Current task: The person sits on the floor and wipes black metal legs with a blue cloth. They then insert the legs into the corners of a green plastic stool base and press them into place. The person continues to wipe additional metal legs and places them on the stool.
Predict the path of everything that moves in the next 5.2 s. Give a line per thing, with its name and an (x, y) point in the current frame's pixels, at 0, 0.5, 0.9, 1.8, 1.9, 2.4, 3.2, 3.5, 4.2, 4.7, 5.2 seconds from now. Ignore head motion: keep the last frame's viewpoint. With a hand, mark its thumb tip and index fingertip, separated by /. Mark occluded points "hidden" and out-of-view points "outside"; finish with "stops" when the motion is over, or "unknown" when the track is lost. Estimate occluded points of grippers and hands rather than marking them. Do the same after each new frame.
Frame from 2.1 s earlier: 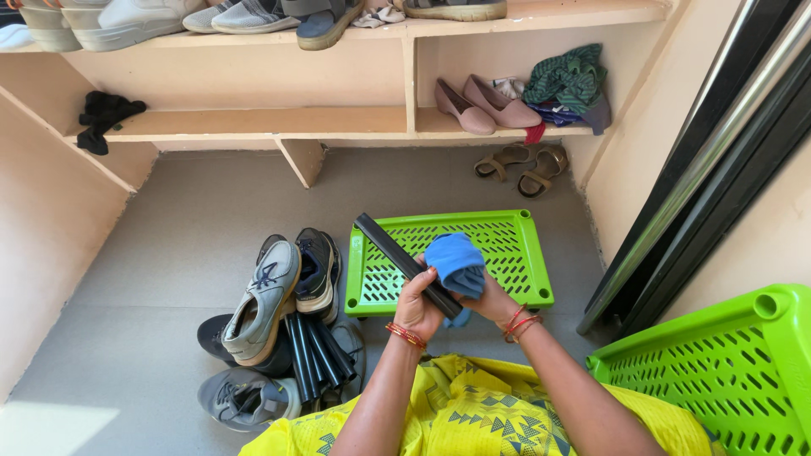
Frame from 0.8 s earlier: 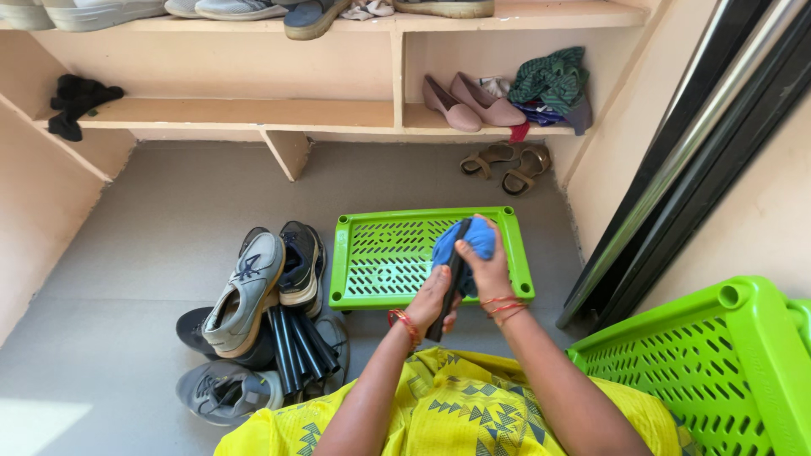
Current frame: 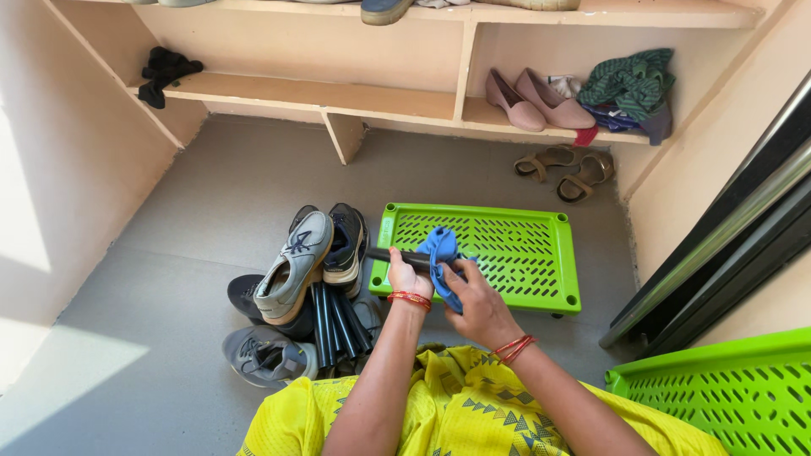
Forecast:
blue cloth: (442, 260) (485, 238) (496, 249) (551, 239) (547, 241) (543, 244) (530, 244) (528, 245) (518, 255) (506, 257) (500, 244)
black metal leg: (413, 258) (424, 231) (448, 233) (508, 199) (508, 199) (499, 207) (481, 216) (478, 222) (471, 232) (425, 223) (491, 267)
left hand: (391, 248)/(407, 243) (452, 233)/(447, 231) (457, 256)/(458, 253) (359, 303)/(353, 301) (357, 302)/(350, 300) (439, 353)/(431, 347) (427, 350)/(419, 350) (426, 329)/(421, 327) (474, 288)/(483, 281) (439, 222)/(437, 219) (477, 266)/(491, 264)
right hand: (448, 308)/(445, 271) (477, 269)/(485, 254) (493, 255)/(510, 245) (554, 227)/(567, 225) (553, 227)/(565, 225) (546, 231)/(559, 227) (525, 234)/(538, 228) (520, 237)/(535, 233) (514, 247)/(528, 239) (507, 255)/(518, 242) (487, 264)/(514, 230)

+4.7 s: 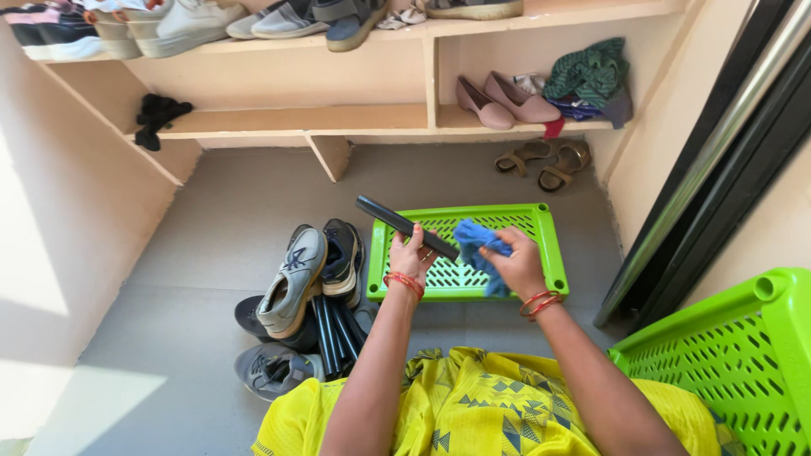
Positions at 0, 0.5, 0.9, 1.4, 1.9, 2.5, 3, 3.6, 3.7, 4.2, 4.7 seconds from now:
blue cloth: (482, 251) (474, 240) (530, 244) (535, 234) (461, 245) (459, 249) (450, 292) (469, 269) (479, 266) (487, 258) (494, 241)
black metal leg: (407, 228) (472, 263) (492, 283) (491, 259) (457, 238) (446, 237) (409, 238) (411, 235) (407, 232) (479, 238) (481, 256)
left hand: (419, 226)/(418, 224) (458, 263)/(473, 260) (490, 276)/(506, 292) (488, 277)/(483, 275) (429, 240)/(458, 238) (439, 240)/(450, 239) (405, 229)/(411, 235) (409, 230)/(415, 222) (407, 233)/(413, 227) (480, 252)/(474, 250) (477, 247)/(482, 255)
right hand: (482, 249)/(491, 236) (463, 260)/(486, 225) (522, 226)/(532, 212) (513, 236)/(529, 207) (456, 267)/(475, 232) (451, 276)/(464, 237) (447, 301)/(441, 262) (473, 277)/(463, 261) (478, 270)/(472, 244) (504, 235)/(493, 224) (496, 235)/(501, 231)

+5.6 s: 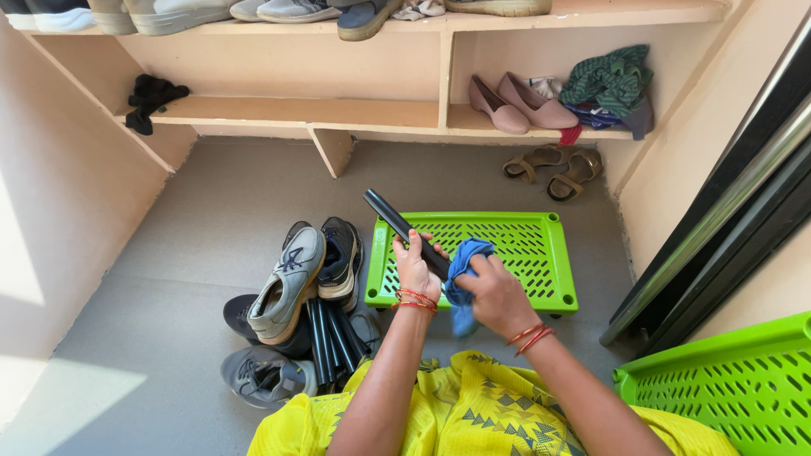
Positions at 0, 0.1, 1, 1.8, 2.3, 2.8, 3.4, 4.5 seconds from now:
blue cloth: (465, 277) (471, 277) (554, 246) (546, 254) (540, 259) (534, 262) (525, 260) (517, 266)
black metal leg: (408, 234) (408, 232) (508, 258) (416, 259) (402, 263) (388, 279) stops
left hand: (409, 232)/(412, 233) (413, 229)/(407, 226) (511, 281)/(491, 273) (431, 280)/(424, 257) (419, 285)/(417, 278) (375, 279)/(352, 282) (330, 311)/(314, 298) (495, 296)/(481, 269)
right hand: (476, 291)/(459, 283) (483, 279)/(465, 267) (543, 231)/(550, 229) (577, 220)/(575, 221) (568, 224)/(567, 224) (563, 224)/(563, 222) (554, 220)/(553, 217) (512, 256)/(520, 249)

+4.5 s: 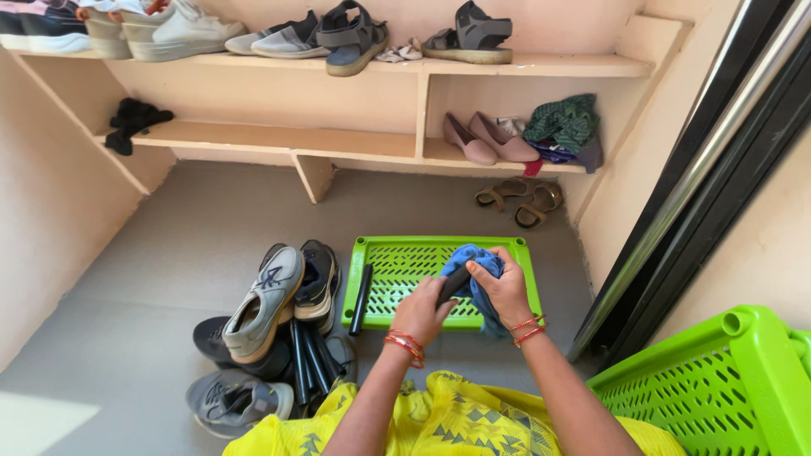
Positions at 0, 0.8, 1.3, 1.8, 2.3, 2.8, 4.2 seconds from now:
blue cloth: (475, 274) (480, 278) (475, 281) (495, 246) (466, 263) (421, 288) (425, 308)
black metal leg: (449, 288) (451, 283) (445, 307) (446, 315) (440, 300) (396, 266) (378, 269)
left hand: (456, 299)/(444, 276) (457, 272)/(457, 280) (464, 275)/(467, 284) (457, 274)/(466, 281) (440, 258)/(448, 270) (389, 251)/(386, 256) (361, 258)/(375, 259)
right hand: (470, 264)/(478, 258) (476, 259)/(477, 253) (477, 260)/(480, 255) (535, 232)/(512, 225) (461, 265)/(466, 248) (435, 331)/(420, 302) (424, 329)/(423, 287)

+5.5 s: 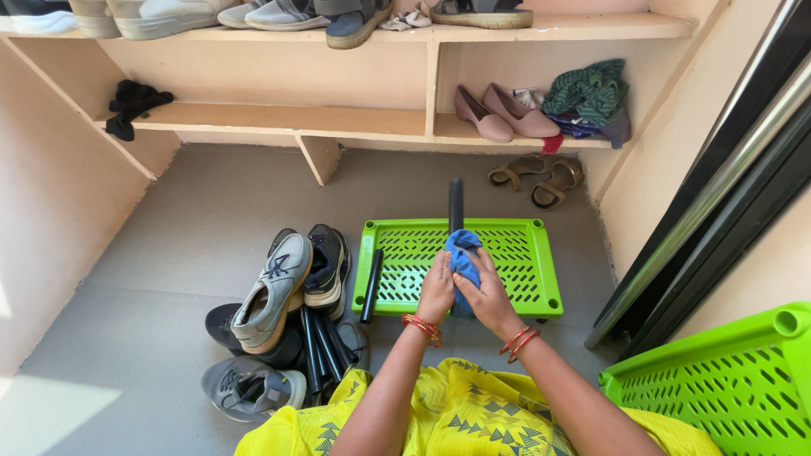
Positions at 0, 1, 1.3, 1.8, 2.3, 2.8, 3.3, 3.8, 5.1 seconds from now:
blue cloth: (464, 258) (507, 247) (509, 249) (506, 248) (478, 248) (436, 277) (447, 308) (454, 285) (538, 255)
black metal leg: (455, 237) (483, 297) (470, 281) (470, 296) (457, 287) (399, 255) (387, 246) (404, 245) (501, 287)
left hand: (450, 257)/(455, 251) (497, 281)/(496, 302) (493, 271)/(478, 280) (479, 261)/(483, 291) (455, 253)/(464, 273) (382, 247)/(402, 249) (387, 238)/(390, 234) (412, 236)/(421, 237) (500, 276)/(497, 310)
right hand: (455, 278)/(460, 251) (519, 245)/(519, 232) (506, 237)/(507, 230) (508, 235)/(512, 225) (464, 260)/(479, 223) (441, 313)/(426, 284) (438, 302)/(443, 263) (445, 290)/(452, 272) (545, 227)/(540, 222)

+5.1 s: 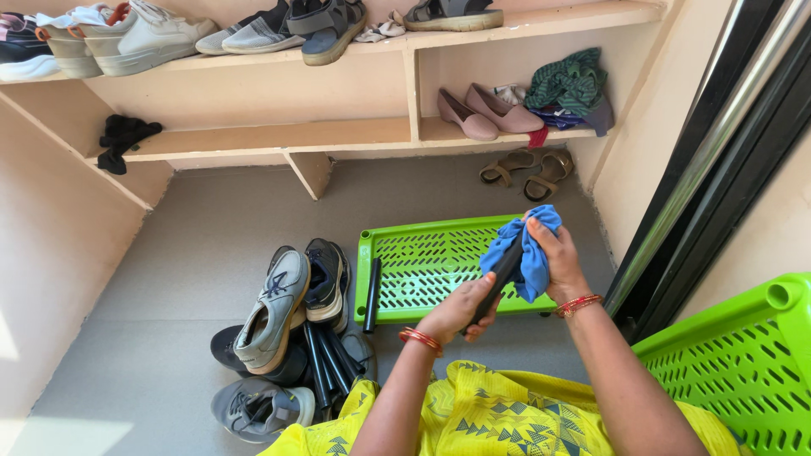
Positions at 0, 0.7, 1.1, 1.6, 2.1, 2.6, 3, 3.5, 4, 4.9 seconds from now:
blue cloth: (527, 250) (532, 247) (523, 249) (514, 234) (443, 297) (434, 289) (476, 283) (470, 278) (474, 259) (534, 252)
black metal leg: (494, 284) (500, 288) (492, 288) (477, 265) (403, 263) (398, 272) (411, 243) (406, 241) (473, 247) (391, 280)
left hand: (491, 273)/(492, 307) (503, 279)/(499, 310) (488, 267)/(490, 306) (476, 259)/(487, 262) (405, 256)/(408, 261) (384, 260)/(401, 263) (456, 255)/(446, 240) (432, 243)/(433, 237) (467, 260)/(470, 269) (399, 308)/(399, 287)
right hand: (532, 221)/(527, 217) (538, 220)/(536, 220) (523, 218)/(526, 225) (518, 220)/(524, 201) (452, 316)/(439, 300) (441, 317)/(432, 277) (470, 259)/(469, 253) (466, 254)/(469, 249) (467, 260)/(475, 244) (546, 219)/(545, 222)

